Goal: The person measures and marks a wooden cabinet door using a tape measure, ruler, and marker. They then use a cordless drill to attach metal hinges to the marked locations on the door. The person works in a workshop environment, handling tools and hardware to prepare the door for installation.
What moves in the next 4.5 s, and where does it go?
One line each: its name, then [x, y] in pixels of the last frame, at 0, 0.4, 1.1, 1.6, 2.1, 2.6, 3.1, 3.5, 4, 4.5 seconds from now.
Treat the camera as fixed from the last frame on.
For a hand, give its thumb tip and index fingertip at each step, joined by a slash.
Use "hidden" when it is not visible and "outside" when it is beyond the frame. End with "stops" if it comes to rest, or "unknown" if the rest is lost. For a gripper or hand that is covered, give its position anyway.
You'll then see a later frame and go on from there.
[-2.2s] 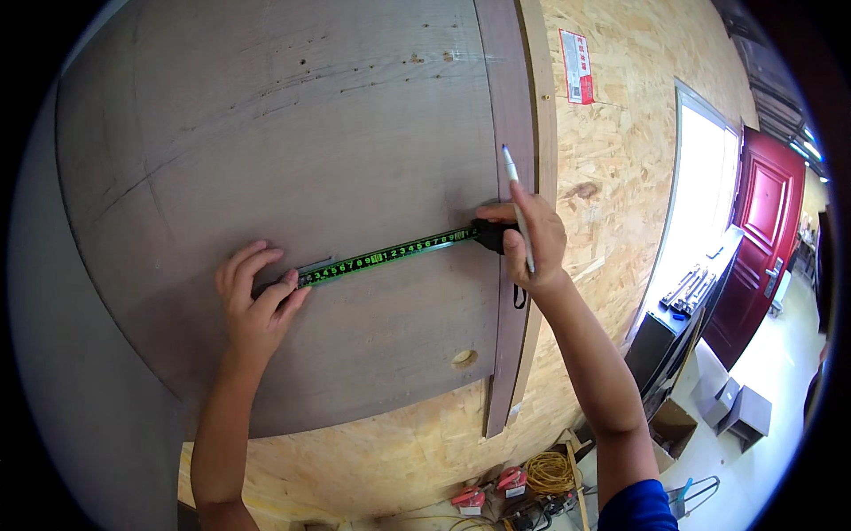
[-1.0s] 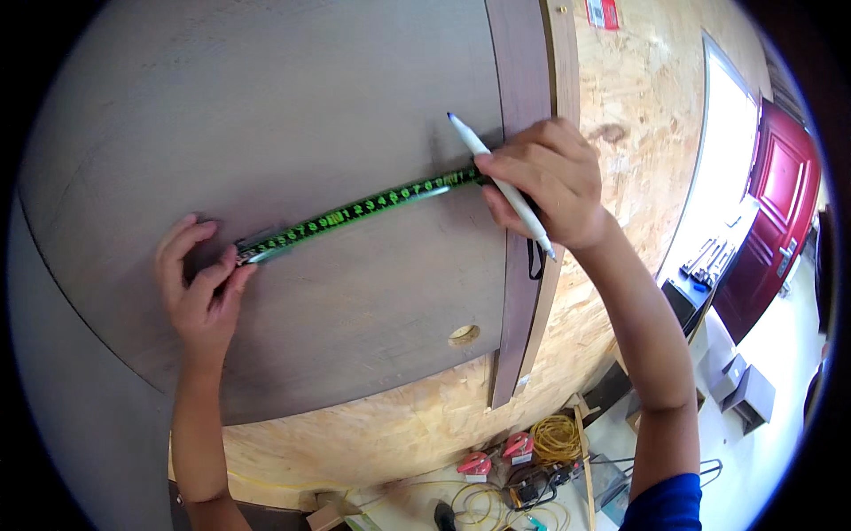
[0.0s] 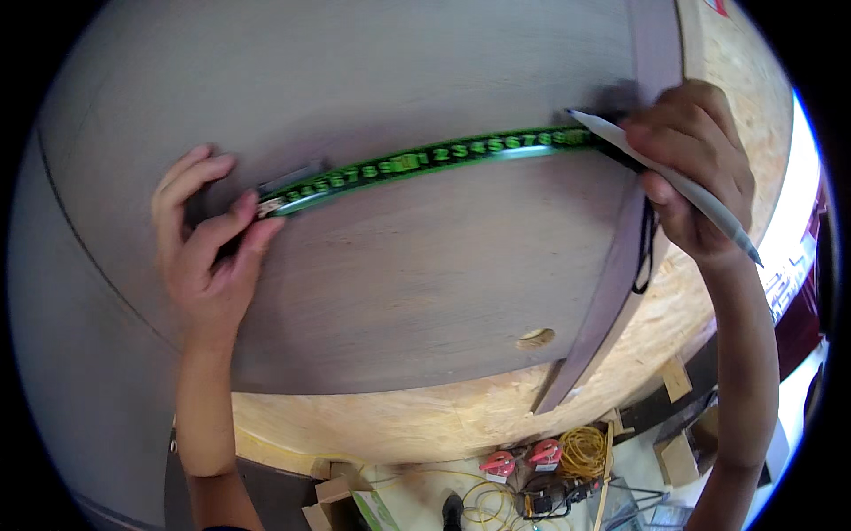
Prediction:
black tape measure with green-numbered blade: [445, 154] [456, 153] [466, 149] [466, 144] stops
white double-ended marker: [672, 175] [657, 185] [674, 161] [675, 166] [679, 158] [681, 149] [681, 156] [681, 153] [679, 167] [685, 152]
left hand: [277, 214]/[248, 214] [263, 224]/[241, 218] [251, 221]/[238, 212] [244, 219]/[230, 211] stops
right hand: [631, 191]/[630, 137] [612, 189]/[611, 143] [619, 173]/[615, 125] [602, 162]/[613, 121] [600, 158]/[610, 119] [600, 159]/[606, 120] [604, 162]/[610, 125] [604, 158]/[611, 122] [611, 167]/[616, 123] [607, 152]/[616, 118]

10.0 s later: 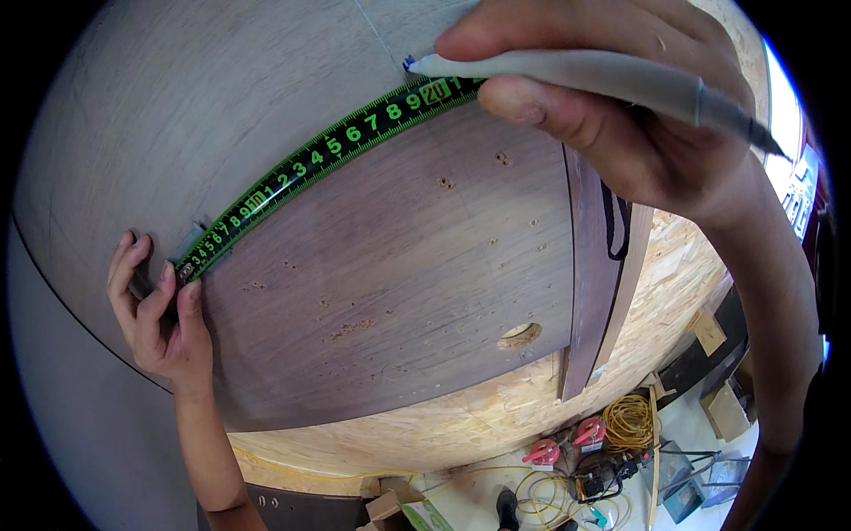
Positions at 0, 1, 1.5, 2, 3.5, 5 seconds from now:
black tape measure with green-numbered blade: [332, 146] [323, 168] [555, 498] outside outside [381, 240]
white double-ended marker: [609, 73] [579, 85] [654, 491] outside hidden [687, 239]
left hand: [189, 277]/[175, 267] [234, 277]/[204, 279] [514, 527]/[511, 514] outside/[578, 514] outside [288, 354]/[259, 309]
right hand: [470, 118]/[473, 58] [508, 109]/[509, 52] [658, 519]/[656, 513] outside/[629, 528] unknown

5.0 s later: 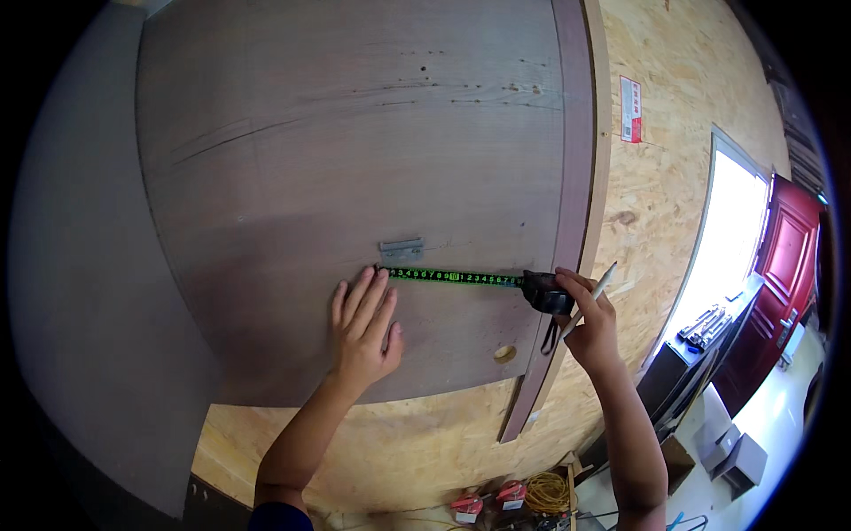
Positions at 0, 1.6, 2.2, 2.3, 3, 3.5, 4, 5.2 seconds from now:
black tape measure with green-numbered blade: [485, 279] [488, 253] [567, 519] [568, 530] hidden hidden hidden hidden
white double-ended marker: [589, 299] [593, 261] hidden hidden hidden hidden hidden hidden
left hand: [391, 327]/[394, 294] [396, 320]/[394, 280] [506, 510]/[512, 487] [514, 515]/[522, 490] unknown
right hand: [561, 313]/[560, 278] [572, 271]/[569, 236] outside outside unknown

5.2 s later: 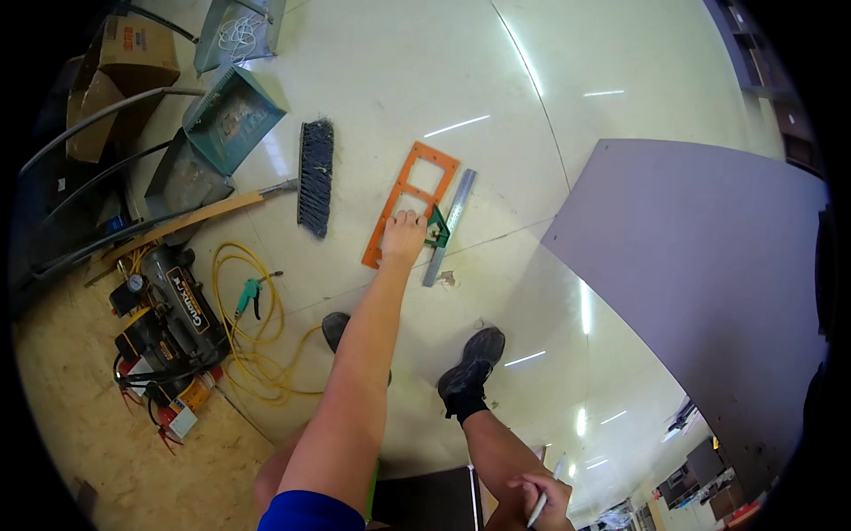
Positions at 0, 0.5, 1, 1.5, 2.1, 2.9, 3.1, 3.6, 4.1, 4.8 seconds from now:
white double-ended marker: [544, 498] outside hidden hidden hidden hidden hidden hidden hidden hidden
green combination square with steel ruler: [443, 228] [349, 436] hidden hidden hidden hidden hidden hidden hidden hidden
left hand: [419, 240]/[418, 221] [295, 486]/[287, 471] unknown
right hand: [526, 483]/[523, 474] [552, 522]/[538, 519] unknown

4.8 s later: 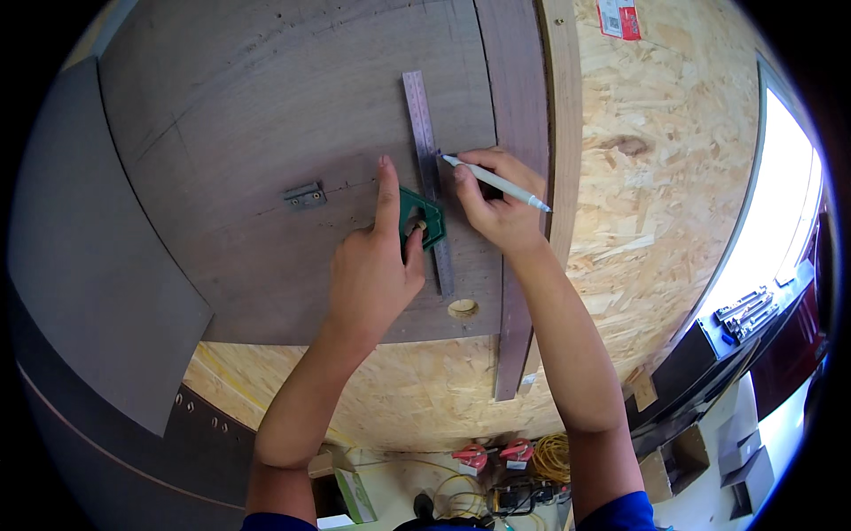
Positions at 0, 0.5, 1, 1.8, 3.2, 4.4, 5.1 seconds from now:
white double-ended marker: [495, 182] [494, 173] [506, 169] [493, 173] stops

